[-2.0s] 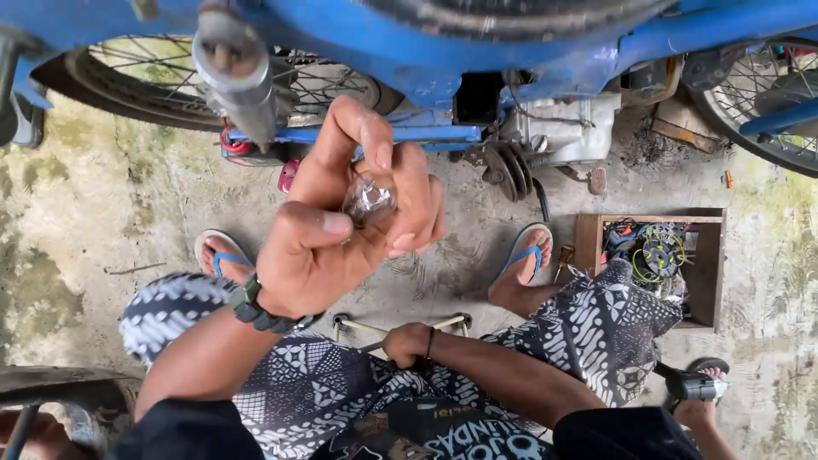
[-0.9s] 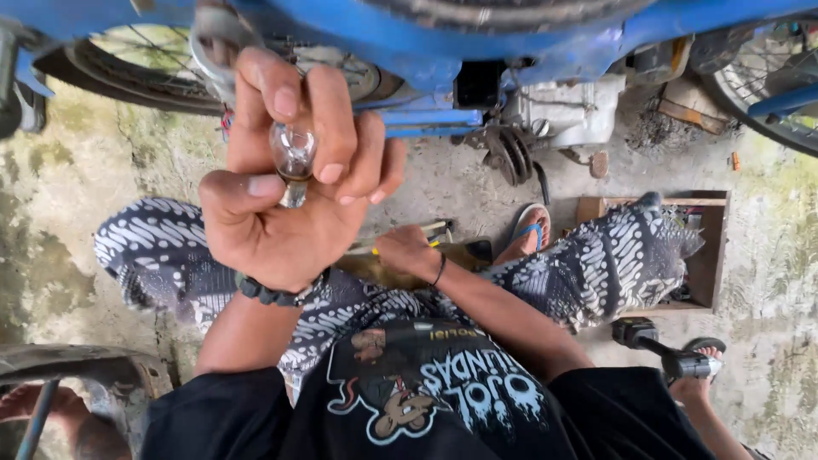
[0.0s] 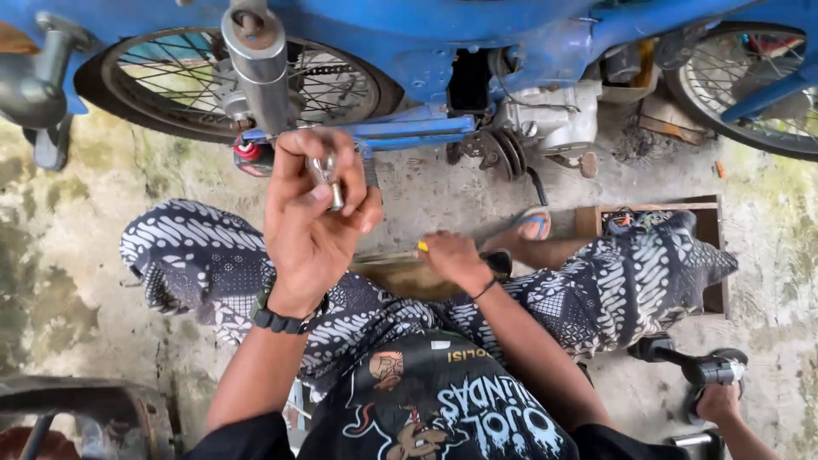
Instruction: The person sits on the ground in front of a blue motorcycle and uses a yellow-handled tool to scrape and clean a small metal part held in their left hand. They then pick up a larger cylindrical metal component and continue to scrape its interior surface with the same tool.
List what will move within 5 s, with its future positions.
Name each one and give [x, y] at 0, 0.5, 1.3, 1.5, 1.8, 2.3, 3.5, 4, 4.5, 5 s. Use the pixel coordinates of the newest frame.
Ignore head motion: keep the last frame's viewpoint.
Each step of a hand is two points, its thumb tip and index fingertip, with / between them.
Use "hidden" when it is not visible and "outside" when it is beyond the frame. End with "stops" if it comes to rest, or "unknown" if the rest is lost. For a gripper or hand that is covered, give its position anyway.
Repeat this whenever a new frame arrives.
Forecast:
small glass light bulb: [327, 180] [378, 178] [355, 160] [343, 149] [389, 117] [420, 62] [411, 75] [407, 82] [407, 89] [408, 88]
yellow utility knife: [423, 247] [592, 222] [685, 156] [685, 132] [630, 70] [487, 89] [455, 103] stops
folding stool with tan canvas seat: [406, 273] [421, 264] stops
left hand: [331, 183]/[322, 163] [386, 180]/[382, 159] [366, 176]/[357, 142] [364, 153]/[353, 145] [375, 97]/[399, 106] [419, 48]/[439, 46] [394, 29]/[415, 68] [397, 23]/[411, 71] [400, 30]/[406, 70] [402, 31]/[409, 72]
right hand: [414, 254]/[426, 250] [584, 213]/[579, 191] [657, 158]/[668, 180] [658, 128]/[673, 142] [637, 71]/[634, 62] [466, 105]/[475, 78] [425, 113]/[452, 99] stops

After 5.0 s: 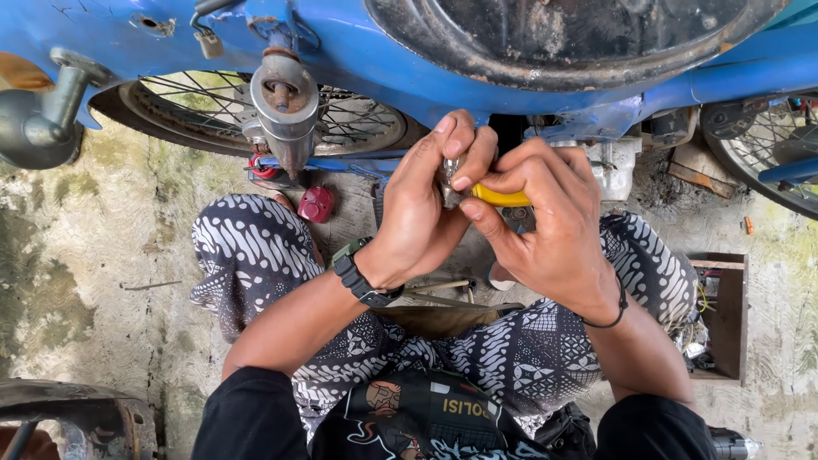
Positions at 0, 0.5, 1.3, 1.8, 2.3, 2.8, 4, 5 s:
small glass light bulb: [451, 179] [436, 169] [436, 166] [436, 170] [438, 175] [440, 176] [438, 180] [435, 185]
yellow utility knife: [498, 195] [516, 182] [481, 213] [480, 218] [487, 219] stops
left hand: [452, 118]/[454, 160] [428, 108]/[441, 150] [442, 139]/[437, 143] [442, 139]/[437, 147] [450, 150]/[439, 152] [454, 145]/[443, 154] [453, 153]/[444, 159] [448, 162]/[438, 162]
right hand: [465, 200]/[492, 188] [486, 187]/[504, 169] [467, 219]/[481, 206] [466, 221]/[475, 208] [471, 221]/[479, 206] [473, 218]/[483, 202] [472, 221]/[483, 205] [470, 225]/[480, 207]

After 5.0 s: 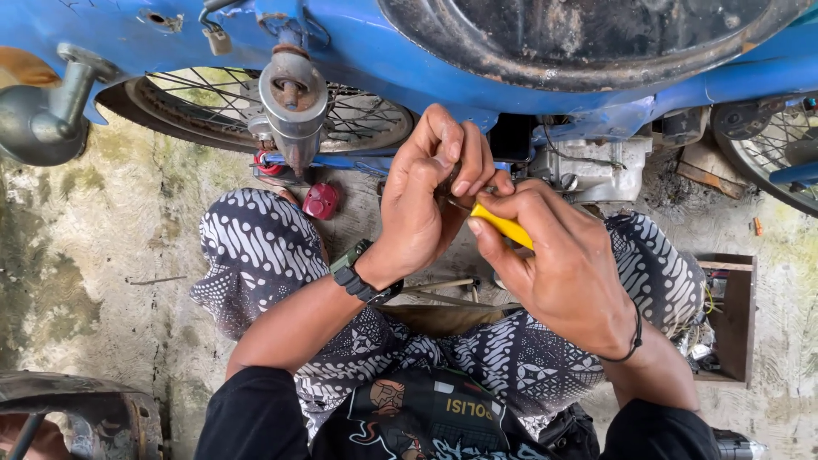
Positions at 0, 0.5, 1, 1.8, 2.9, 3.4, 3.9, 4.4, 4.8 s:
small glass light bulb: [445, 187] [438, 186] [435, 198] [440, 311] [456, 374] [447, 436] outside outside outside
yellow utility knife: [500, 224] [491, 230] [491, 236] [490, 363] [511, 406] outside outside outside outside
left hand: [458, 163]/[448, 164] [454, 161]/[444, 162] [450, 181]/[438, 175] [452, 283]/[440, 292] [471, 348]/[456, 350] [465, 407]/[449, 417] outside outside outside
right hand: [479, 227]/[490, 209] [470, 234]/[480, 216] [471, 240]/[481, 223] [467, 360]/[479, 350] [479, 407]/[501, 394] outside/[500, 449] outside outside outside

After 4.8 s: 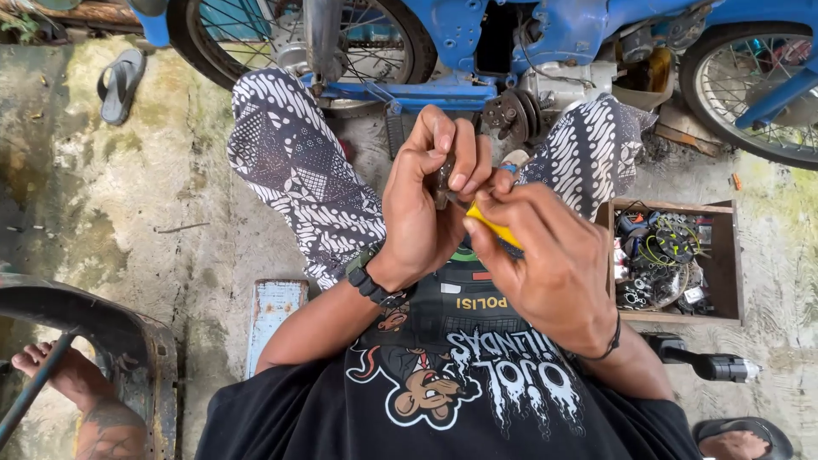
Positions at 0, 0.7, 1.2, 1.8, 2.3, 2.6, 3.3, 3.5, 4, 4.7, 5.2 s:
small glass light bulb: [442, 181] [445, 193] [443, 194] [442, 192] [447, 195] [449, 194] [453, 194] [455, 196] [452, 198] [477, 188] [496, 194]
yellow utility knife: [492, 224] [494, 239] [496, 235] [493, 240] [499, 235] [496, 237] [489, 243] [491, 238] [495, 232] [538, 226] [550, 219]
left hand: [452, 153]/[443, 156] [456, 164]/[444, 167] [450, 163]/[442, 167] [449, 163]/[444, 167] [460, 171]/[448, 171] [458, 165]/[448, 165] [459, 166]/[450, 169] [459, 166]/[450, 167] [458, 168]/[448, 168] [460, 206]/[469, 179] [474, 196]/[484, 178]
right hand: [469, 223]/[487, 215] [476, 238]/[487, 226] [478, 233]/[490, 223] [470, 240]/[485, 227] [479, 233]/[491, 220] [476, 234]/[490, 226] [472, 242]/[485, 237] [475, 236]/[488, 232] [476, 228]/[490, 222] [491, 215]/[509, 199] [498, 211]/[514, 189]

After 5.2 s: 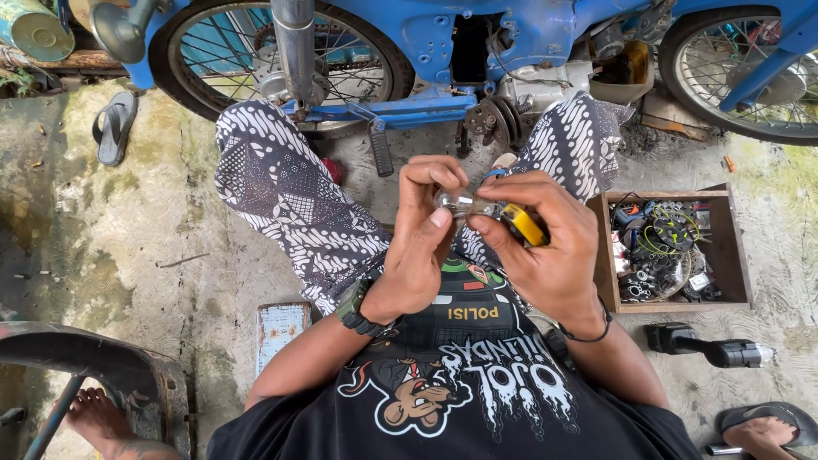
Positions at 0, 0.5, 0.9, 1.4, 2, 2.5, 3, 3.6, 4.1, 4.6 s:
small glass light bulb: [465, 204] [464, 210] [462, 206] [471, 212] [466, 221] [469, 227] [461, 212] [456, 216] stops
yellow utility knife: [521, 224] [528, 229] [537, 225] [542, 223] [551, 231] [532, 231] [537, 227] [507, 231] [502, 238] [501, 236]
left hand: [442, 209]/[452, 190] [477, 217]/[464, 196] [466, 217]/[457, 193] [471, 228]/[480, 207] [481, 234]/[470, 203] [480, 246]/[472, 204] [459, 215]/[456, 222] [459, 223]/[460, 218] [457, 225]/[449, 227] [458, 225]/[449, 230]
right hand: [471, 220]/[484, 198] [481, 221]/[488, 200] [499, 219]/[501, 186] [506, 216]/[500, 190] [524, 235]/[513, 208] [486, 233]/[496, 205] [504, 233]/[502, 185] [492, 229]/[487, 194] [486, 233]/[484, 203] [487, 231]/[481, 208]

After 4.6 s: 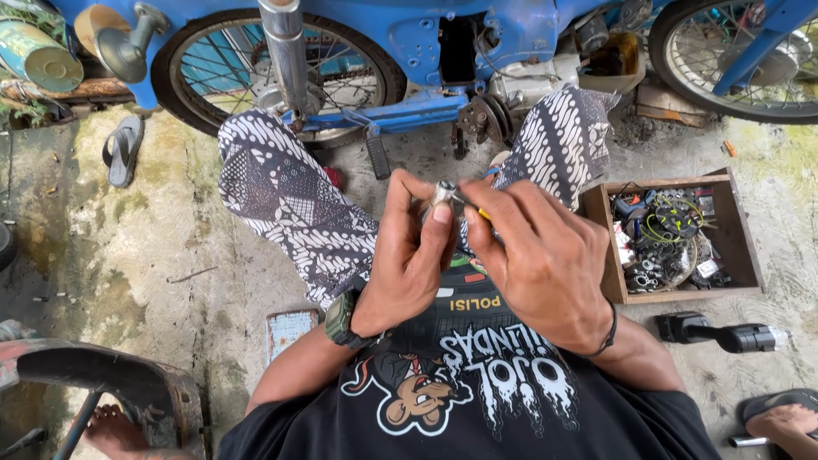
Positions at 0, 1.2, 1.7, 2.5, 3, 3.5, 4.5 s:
yellow utility knife: [484, 213] [470, 212] [465, 213] [454, 204] [455, 208] stops
right hand: [470, 208]/[465, 189] [471, 211]/[456, 181] [472, 206]/[450, 179] stops

